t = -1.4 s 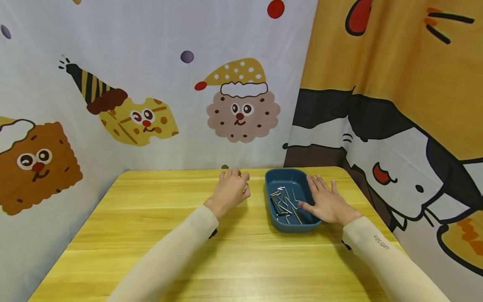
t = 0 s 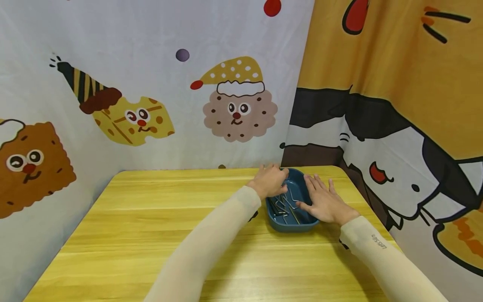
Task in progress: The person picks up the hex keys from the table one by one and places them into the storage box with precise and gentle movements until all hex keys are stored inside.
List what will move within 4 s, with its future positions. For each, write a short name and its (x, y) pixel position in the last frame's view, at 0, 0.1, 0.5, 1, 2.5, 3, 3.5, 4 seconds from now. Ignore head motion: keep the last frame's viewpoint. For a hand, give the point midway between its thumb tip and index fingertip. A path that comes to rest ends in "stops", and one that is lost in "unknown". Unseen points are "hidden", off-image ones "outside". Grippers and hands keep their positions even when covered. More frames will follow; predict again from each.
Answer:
left hand: (289, 183) (290, 183) (293, 182) (299, 180) (271, 186) (244, 192) (221, 199) (205, 202)

